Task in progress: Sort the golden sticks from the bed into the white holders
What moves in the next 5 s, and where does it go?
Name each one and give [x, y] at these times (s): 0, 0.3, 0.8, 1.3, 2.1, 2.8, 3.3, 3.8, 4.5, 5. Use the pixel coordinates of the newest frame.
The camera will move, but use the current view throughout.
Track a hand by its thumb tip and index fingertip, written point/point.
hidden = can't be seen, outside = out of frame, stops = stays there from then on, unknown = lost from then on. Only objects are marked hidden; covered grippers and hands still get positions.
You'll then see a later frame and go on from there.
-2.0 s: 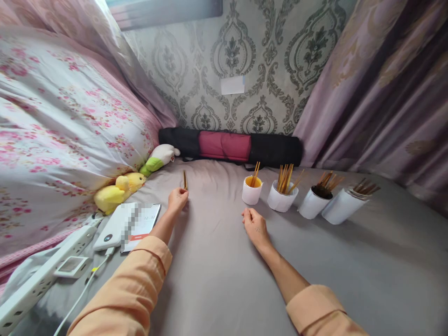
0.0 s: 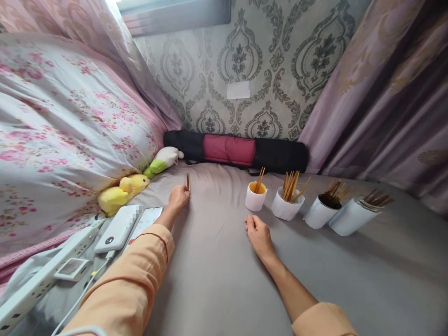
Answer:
golden stick with bent tip: [188, 183] [188, 183] [188, 183] [190, 184] [194, 186] [197, 188] [197, 189] [201, 192] [214, 198] [220, 202]
left hand: [188, 193]/[189, 192] [187, 193]/[190, 192] [187, 193]/[190, 193] [190, 191]/[192, 191] [196, 192]/[195, 191] [200, 195]/[201, 194] [203, 199]/[204, 196] [207, 203]/[207, 199] [221, 213]/[221, 209] [227, 218]/[227, 214]

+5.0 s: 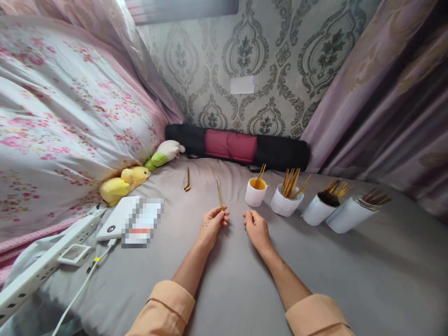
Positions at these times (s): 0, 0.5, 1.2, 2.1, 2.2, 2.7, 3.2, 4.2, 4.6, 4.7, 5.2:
golden stick with bent tip: [221, 196] [225, 198] [233, 199] [245, 205] [245, 205] [250, 207] [250, 209] [251, 211] stops
left hand: [227, 212]/[227, 208] [231, 216]/[232, 211] [236, 224]/[239, 219] [236, 232]/[244, 226] [237, 233]/[244, 226] [239, 234]/[248, 229] [241, 235]/[249, 231] [241, 232]/[245, 227] stops

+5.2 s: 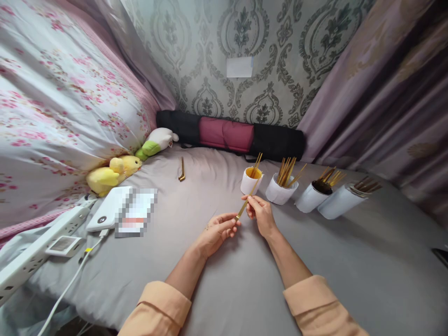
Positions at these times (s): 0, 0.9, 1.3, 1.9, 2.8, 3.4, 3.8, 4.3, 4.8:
golden stick with bent tip: [246, 202] [247, 201] [249, 201] [252, 200] [253, 201] [253, 198] [253, 198] [254, 196] [266, 183]
right hand: [250, 197]/[243, 199] [250, 197]/[244, 200] [255, 194]/[248, 197] [262, 185]/[255, 190] [272, 174]/[266, 181] [270, 173]/[265, 179] [268, 173]/[265, 179] [271, 170]/[268, 177] [287, 156]/[285, 164]

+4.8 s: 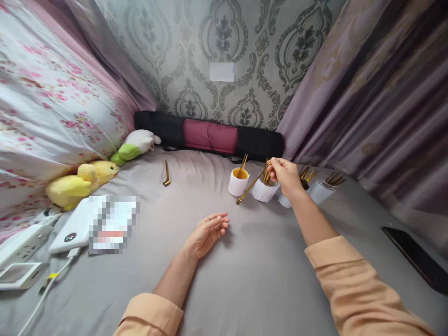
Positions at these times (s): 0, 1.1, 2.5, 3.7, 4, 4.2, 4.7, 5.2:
golden stick with bent tip: [253, 183] hidden [248, 168] stops

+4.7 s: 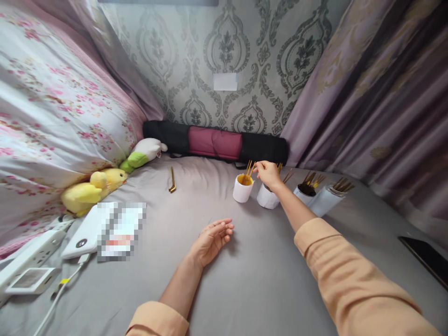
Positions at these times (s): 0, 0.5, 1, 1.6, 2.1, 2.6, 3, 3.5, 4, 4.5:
right hand: [257, 163]/[253, 166] [267, 164]/[262, 170] [264, 189]/[258, 196] [252, 223]/[246, 228] [253, 224]/[246, 229] [253, 224]/[245, 229] [252, 225]/[245, 230] [250, 224]/[244, 230] [248, 218]/[244, 225] [242, 209]/[236, 215]

